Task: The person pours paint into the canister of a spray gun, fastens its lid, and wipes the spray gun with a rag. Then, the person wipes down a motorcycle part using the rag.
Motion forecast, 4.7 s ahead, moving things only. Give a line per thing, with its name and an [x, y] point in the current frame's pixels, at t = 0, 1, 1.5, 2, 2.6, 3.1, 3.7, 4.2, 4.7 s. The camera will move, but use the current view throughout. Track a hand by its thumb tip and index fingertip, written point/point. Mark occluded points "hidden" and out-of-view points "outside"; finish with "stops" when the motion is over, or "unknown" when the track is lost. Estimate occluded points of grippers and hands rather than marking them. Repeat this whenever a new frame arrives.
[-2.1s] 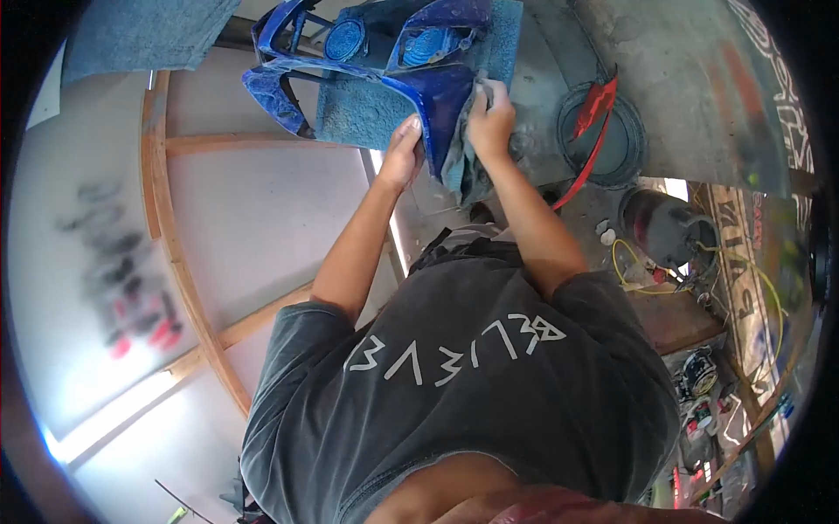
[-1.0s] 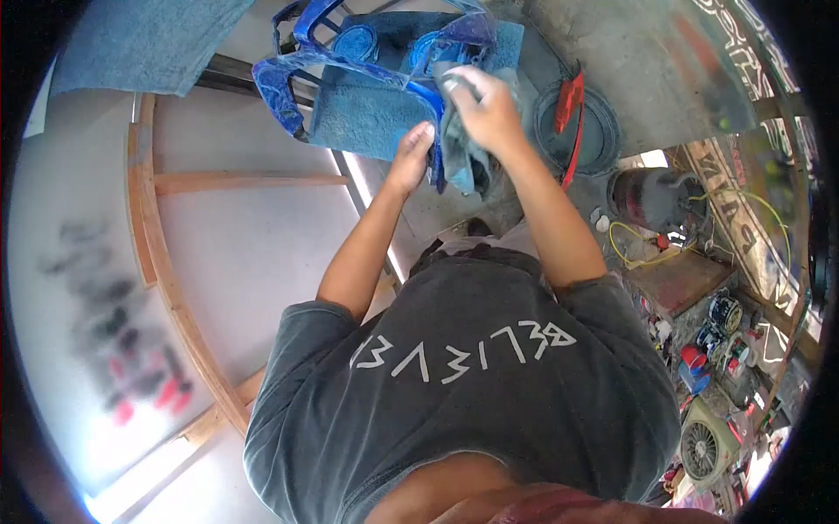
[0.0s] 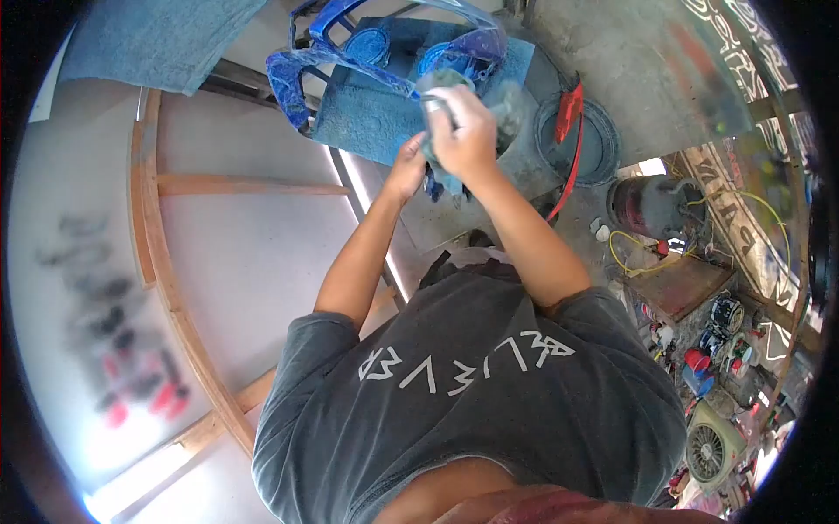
blue motorcycle fairing: [397, 79] [404, 75] [406, 68] [403, 63] [386, 40] [387, 24] [373, 27] stops
grey rag: [472, 115] [480, 124] [496, 60] [511, 95] [513, 57] [534, 63] [503, 33] [504, 33] [517, 32]
left hand: [433, 136]/[446, 138] [429, 123]/[442, 126] [432, 115]/[447, 116] [456, 103]/[468, 104] [469, 82]/[481, 85] [472, 47]/[483, 54] [473, 40]/[478, 45] stops
right hand: [438, 106]/[434, 95] [475, 74]/[473, 72] [461, 81]/[456, 73] [489, 83]/[489, 74] [478, 60]/[482, 51] [499, 86]/[492, 76] [492, 30]/[479, 21] [483, 10]/[470, 3] [493, 47]/[487, 42]

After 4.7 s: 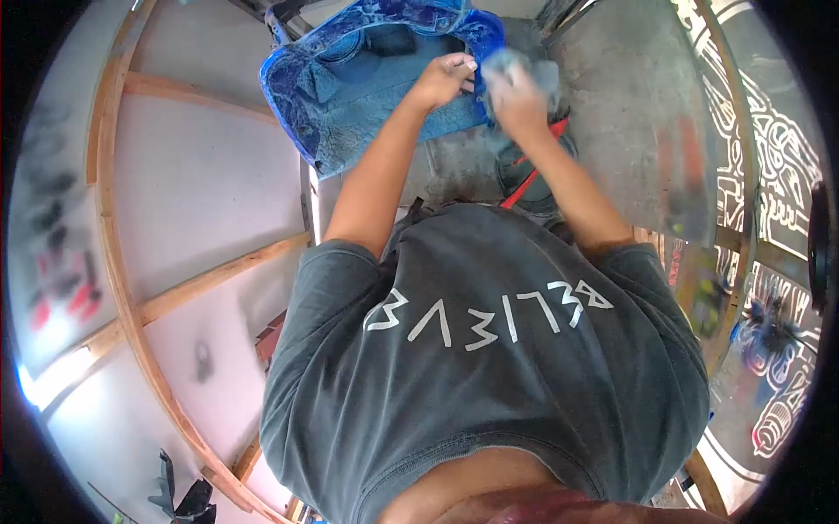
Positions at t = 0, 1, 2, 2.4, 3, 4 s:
blue motorcycle fairing: [383, 16] [384, 29] [379, 27] [377, 31] [365, 33] [379, 23]
grey rag: [522, 81] [499, 120] [488, 105] [475, 125] [442, 127] [454, 130]
left hand: [476, 64]/[477, 70] [463, 85]/[466, 86] [418, 81]/[451, 105] [396, 76]/[451, 107] [383, 81]/[453, 102] [377, 103]/[446, 106]
right hand: [491, 84]/[487, 77] [481, 128]/[480, 120] [446, 142]/[442, 126] [442, 153]/[438, 142] [441, 93]/[428, 69] [432, 118]/[431, 111]

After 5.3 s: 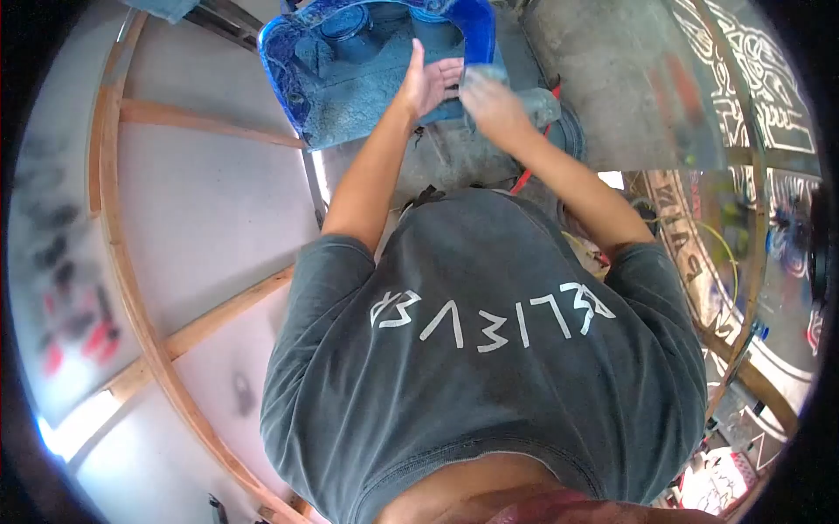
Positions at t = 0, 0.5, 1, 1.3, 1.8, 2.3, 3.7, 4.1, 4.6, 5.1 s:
blue motorcycle fairing: [380, 5] outside outside outside [389, 2] [389, 16] [392, 53] [395, 48] [390, 41] [384, 45]
grey rag: [511, 98] [507, 107] [509, 127] [480, 115] [480, 111] [445, 118] [421, 162] [431, 127] [407, 101] [420, 81]
left hand: [409, 40]/[469, 64] [414, 35]/[470, 65] [455, 40]/[473, 59] [469, 60]/[470, 64] [461, 68]/[464, 70] [453, 85]/[455, 87] [407, 117]/[414, 112] [362, 73]/[387, 78] [352, 49]/[376, 55] [366, 41]/[364, 39]
right hand: [472, 102]/[469, 95] [470, 94]/[465, 84] [480, 135]/[472, 125] [497, 96]/[486, 79] [530, 87]/[528, 77] [465, 84]/[472, 75] [454, 114]/[456, 113] [465, 72]/[462, 71] [403, 80]/[404, 69] [435, 41]/[440, 28]

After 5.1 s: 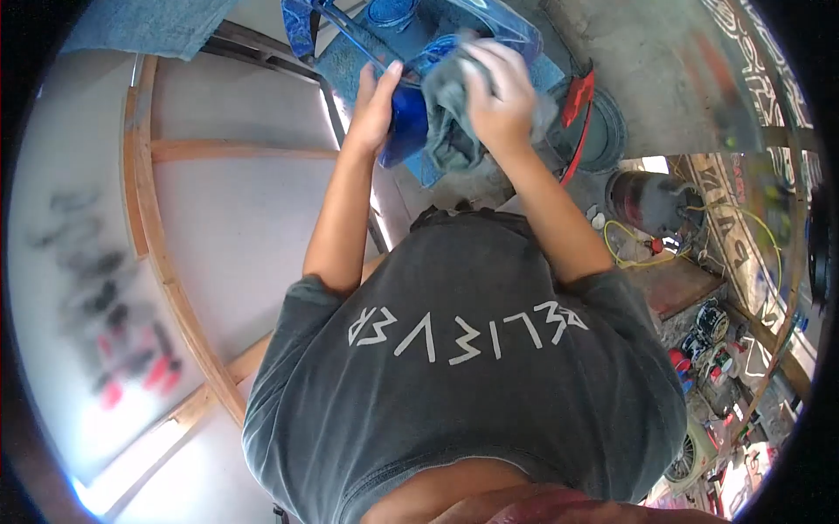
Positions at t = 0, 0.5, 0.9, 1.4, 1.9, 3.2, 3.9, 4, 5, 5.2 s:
blue motorcycle fairing: [413, 68] [418, 58] [430, 57] [437, 52] [448, 40] [482, 14] [467, 41] [463, 40] [431, 49] [425, 49]
grey rag: [459, 111] [473, 102] [484, 106] [511, 96] [526, 91] [525, 78] [511, 99] [509, 99] [477, 123] [482, 122]
left hand: [393, 68]/[389, 63] [405, 65]/[397, 61] [407, 62]/[397, 61] [413, 61]/[402, 58] [421, 50]/[405, 49] [475, 24]/[463, 27] [437, 56]/[430, 55] [437, 56]/[430, 56] [415, 76]/[412, 73] [409, 77]/[407, 75]
right hand: [468, 65]/[470, 50] [484, 49]/[479, 37] [510, 47]/[508, 38] [524, 35]/[521, 31] [535, 24]/[533, 21] [525, 11]/[523, 5] [535, 44]/[540, 31] [527, 47]/[533, 30] [532, 81]/[541, 80] [534, 79]/[539, 80]

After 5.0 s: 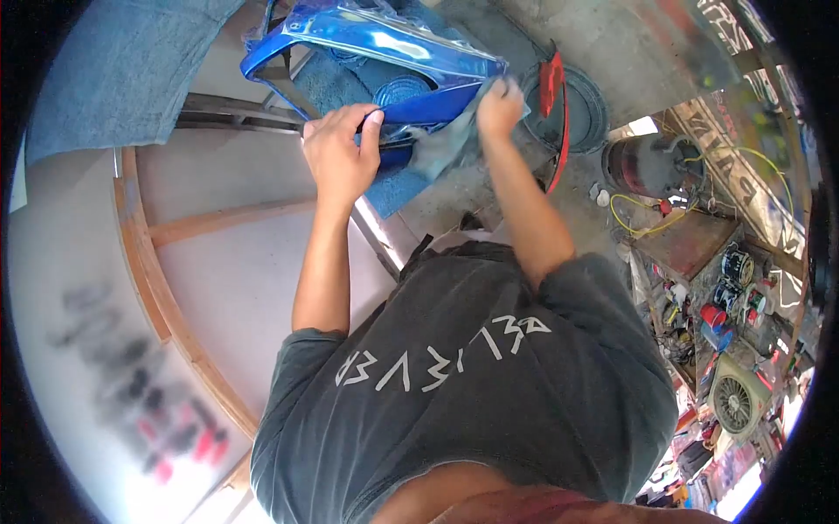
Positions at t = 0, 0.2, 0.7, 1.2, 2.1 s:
grey rag: [456, 139] [461, 136] [429, 148] [438, 154] [474, 144]
right hand: [499, 81]/[507, 78] [500, 79]/[506, 78] [449, 86]/[448, 75] [450, 99]/[448, 90] [505, 94]/[507, 93]

